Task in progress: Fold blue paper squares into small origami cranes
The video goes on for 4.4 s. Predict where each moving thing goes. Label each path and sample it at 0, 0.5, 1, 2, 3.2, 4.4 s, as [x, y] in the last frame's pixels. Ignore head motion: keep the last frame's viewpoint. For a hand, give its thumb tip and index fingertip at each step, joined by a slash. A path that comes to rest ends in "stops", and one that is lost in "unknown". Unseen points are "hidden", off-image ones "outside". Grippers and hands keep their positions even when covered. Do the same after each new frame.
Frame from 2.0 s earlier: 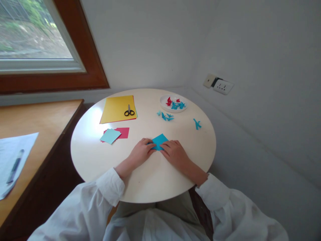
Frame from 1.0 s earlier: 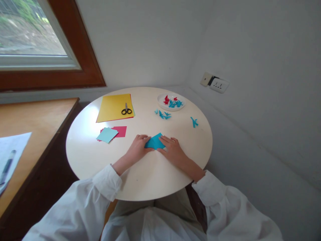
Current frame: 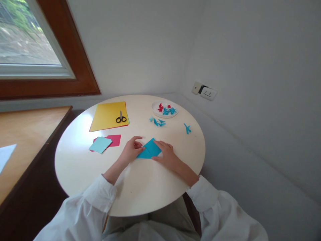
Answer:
blue origami paper: [149, 150] [150, 142] [150, 150] [147, 148] stops
left hand: [145, 147]/[144, 139] [145, 142]/[143, 140] [141, 152]/[144, 151] [143, 153]/[141, 159] [142, 153]/[140, 157] [144, 156]/[150, 154]
right hand: [153, 157]/[153, 141] [155, 149]/[159, 134] [156, 148]/[153, 148] [153, 149]/[157, 153] [153, 149]/[156, 152] [152, 148]/[155, 151]

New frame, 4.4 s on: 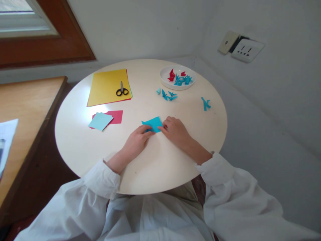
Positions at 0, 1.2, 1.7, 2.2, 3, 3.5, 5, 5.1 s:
blue origami paper: [153, 125] [153, 125] [154, 125] [153, 125] [152, 126] [152, 126] [154, 117] [154, 114]
left hand: [149, 135]/[156, 134] [155, 140]/[160, 131] [156, 140]/[159, 130] [156, 140]/[159, 129] [147, 144]/[150, 135] [149, 144]/[150, 136] [150, 114]/[152, 118] [148, 108]/[150, 113]
right hand: [159, 127]/[163, 129] [161, 125]/[164, 129] [165, 126]/[166, 129] [168, 131]/[161, 129] [158, 137]/[157, 133] [161, 134]/[157, 131] [157, 114]/[156, 105] [158, 110]/[156, 100]

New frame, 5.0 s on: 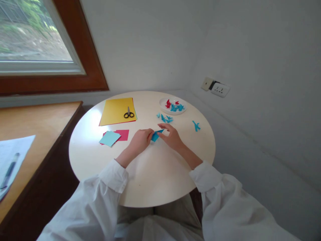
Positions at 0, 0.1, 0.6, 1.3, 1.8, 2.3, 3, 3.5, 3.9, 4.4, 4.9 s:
blue origami paper: [156, 135] [155, 133] [153, 135] [151, 143] [154, 141] [159, 134] [152, 139] [151, 138] [148, 133] [149, 139] [150, 137]
left hand: [152, 133]/[154, 137] [151, 129]/[153, 133] [149, 128]/[148, 132] [151, 132]/[150, 136] [149, 134]/[148, 136] [145, 132]/[145, 134] [149, 132]/[151, 136] [149, 131]/[150, 135] [145, 127]/[146, 131] [148, 130]/[150, 132] [147, 131]/[148, 133]
right hand: [158, 133]/[157, 126] [159, 130]/[157, 122] [155, 129]/[154, 125] [152, 132]/[152, 133] [155, 129]/[156, 132] [163, 124]/[163, 127] [155, 130]/[155, 130] [155, 130]/[155, 132] [163, 123]/[163, 125] [153, 132]/[154, 135] [154, 130]/[155, 134]

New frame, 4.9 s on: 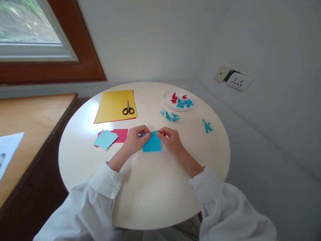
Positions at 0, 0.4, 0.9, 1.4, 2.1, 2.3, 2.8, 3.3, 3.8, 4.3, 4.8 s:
blue origami paper: [152, 142] [160, 131] [159, 129] [155, 132] [155, 143] [155, 141] [157, 142] stops
left hand: [148, 134]/[149, 137] [140, 127]/[141, 129] [151, 130]/[149, 134] [152, 131]/[145, 137] [155, 140]/[148, 144] [150, 140]/[147, 141] [149, 142]/[155, 140] [148, 145]/[154, 137] [149, 144]/[153, 136] [149, 143]/[153, 136] [149, 147]/[153, 136]
right hand: [157, 133]/[158, 137] [168, 125]/[168, 129] [169, 123]/[169, 128] [163, 127]/[164, 128] [162, 131]/[160, 125] [163, 130]/[162, 125] [165, 133]/[161, 127] stops

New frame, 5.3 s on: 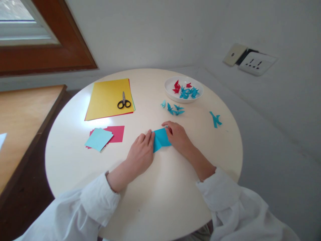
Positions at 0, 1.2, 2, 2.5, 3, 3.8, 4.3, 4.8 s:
blue origami paper: [158, 140] [156, 139] [151, 140] [152, 140] [153, 139] [158, 139] [153, 142] [150, 137]
small blue paper square: hidden hidden [164, 136] [166, 135] [166, 134] [178, 125] stops
left hand: [149, 147]/[153, 133] [150, 147]/[156, 138] [150, 149]/[159, 138] [153, 152]/[161, 140] [153, 153]/[163, 140] [154, 143]/[160, 133] [155, 151]/[156, 138] [147, 139]/[150, 140]
right hand: [168, 128]/[161, 126] [168, 130]/[163, 124] [170, 131]/[165, 124] [171, 133]/[169, 122] [172, 134]/[169, 123] [182, 126]/[180, 119] [190, 123]/[188, 117] [166, 139]/[166, 127]

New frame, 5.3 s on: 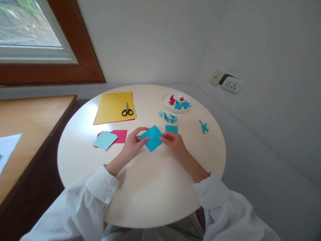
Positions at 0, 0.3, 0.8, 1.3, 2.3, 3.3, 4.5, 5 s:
left hand: [151, 137]/[149, 131] [150, 137]/[148, 126] [147, 144]/[152, 144] [149, 151]/[153, 151] [146, 144]/[144, 148] [146, 144]/[147, 141] [145, 145]/[152, 138] [144, 145]/[152, 138]
right hand: [159, 138]/[160, 140] [159, 137]/[161, 139] [162, 144]/[157, 145] [159, 148]/[157, 150] [157, 140]/[159, 144] [156, 139]/[158, 143] [169, 141]/[168, 137] [152, 155]/[149, 147]

